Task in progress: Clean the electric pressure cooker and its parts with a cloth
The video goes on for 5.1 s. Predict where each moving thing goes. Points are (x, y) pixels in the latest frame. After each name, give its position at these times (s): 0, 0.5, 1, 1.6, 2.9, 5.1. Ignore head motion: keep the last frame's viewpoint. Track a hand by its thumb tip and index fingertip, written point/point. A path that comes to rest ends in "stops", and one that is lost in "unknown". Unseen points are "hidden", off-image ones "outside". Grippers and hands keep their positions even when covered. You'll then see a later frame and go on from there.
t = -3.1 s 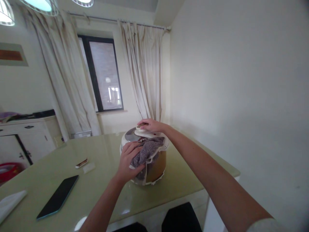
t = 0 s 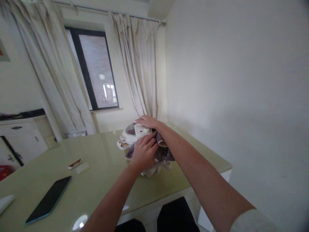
gray-purple patterned cloth: (155, 154) (120, 140) (136, 146) (116, 152) (123, 164) (151, 148)
left hand: (157, 154)/(161, 147) (124, 132)/(125, 131) (135, 145)/(127, 135) (118, 144)/(117, 143) (130, 153)/(131, 148) (149, 151)/(153, 144)

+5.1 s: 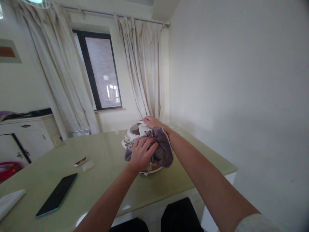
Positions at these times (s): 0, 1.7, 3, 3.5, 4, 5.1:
gray-purple patterned cloth: (155, 148) (136, 160) (156, 149) (145, 171) (142, 161) (134, 141)
left hand: (153, 151)/(157, 145) (135, 156)/(132, 151) (156, 156)/(159, 146) (143, 170)/(146, 170) (138, 159)/(142, 156) (133, 132)/(133, 126)

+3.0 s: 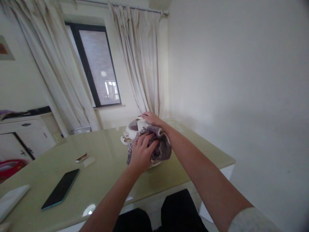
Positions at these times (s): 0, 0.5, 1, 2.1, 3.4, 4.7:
gray-purple patterned cloth: (154, 144) (144, 166) (141, 156) (133, 137) (154, 140) (146, 164)
left hand: (154, 151)/(158, 141) (142, 165)/(145, 165) (137, 155)/(141, 151) (132, 128)/(131, 123) (157, 145)/(160, 135) (149, 163)/(145, 154)

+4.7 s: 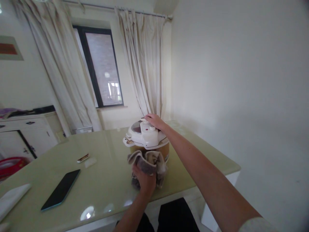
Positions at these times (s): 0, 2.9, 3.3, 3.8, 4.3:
gray-purple patterned cloth: (148, 167) (149, 145) (123, 144) (141, 153) (145, 139)
gold and white electric pressure cooker: (148, 144) (147, 148) (144, 148) (141, 148) (141, 148)
left hand: (151, 166)/(147, 157) (151, 145)/(147, 132) (125, 141)/(120, 134) (146, 159)/(149, 148) (153, 129)/(147, 128)
right hand: (145, 117)/(144, 119) (145, 122)/(145, 121) (135, 122)/(139, 121) (135, 122)/(136, 119) (136, 114)/(138, 119)

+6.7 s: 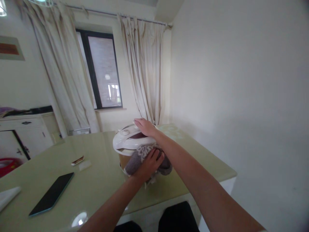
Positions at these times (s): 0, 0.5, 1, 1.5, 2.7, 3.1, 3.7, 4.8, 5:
gray-purple patterned cloth: (146, 160) (139, 137) (137, 144) (153, 134) (148, 140) (152, 132) (164, 156) (164, 148) (162, 146)
left hand: (152, 161)/(161, 154) (144, 131)/(141, 122) (154, 143)/(157, 129) (136, 139)/(137, 132) (138, 143)/(139, 135) (136, 141)/(139, 134) stops
right hand: (135, 122)/(133, 120) (152, 111)/(146, 114) (141, 136)/(145, 124) (155, 127)/(154, 122) (145, 139)/(146, 132) (152, 127)/(152, 122) (162, 139)/(158, 136) (159, 133)/(160, 136) (153, 145)/(156, 144)

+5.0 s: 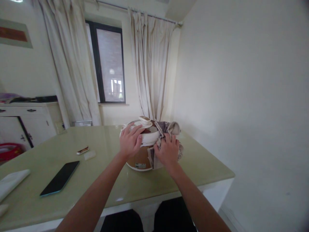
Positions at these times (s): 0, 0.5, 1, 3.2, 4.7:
gray-purple patterned cloth: (167, 143) (157, 133) (158, 139) (139, 143) (170, 141)
left hand: (141, 135)/(145, 129) (142, 136)/(145, 129) (159, 143)/(152, 118) unknown
right hand: (158, 141)/(160, 140) (152, 123)/(153, 126) (153, 122)/(152, 129) (123, 149)/(121, 141) (174, 128)/(170, 130)

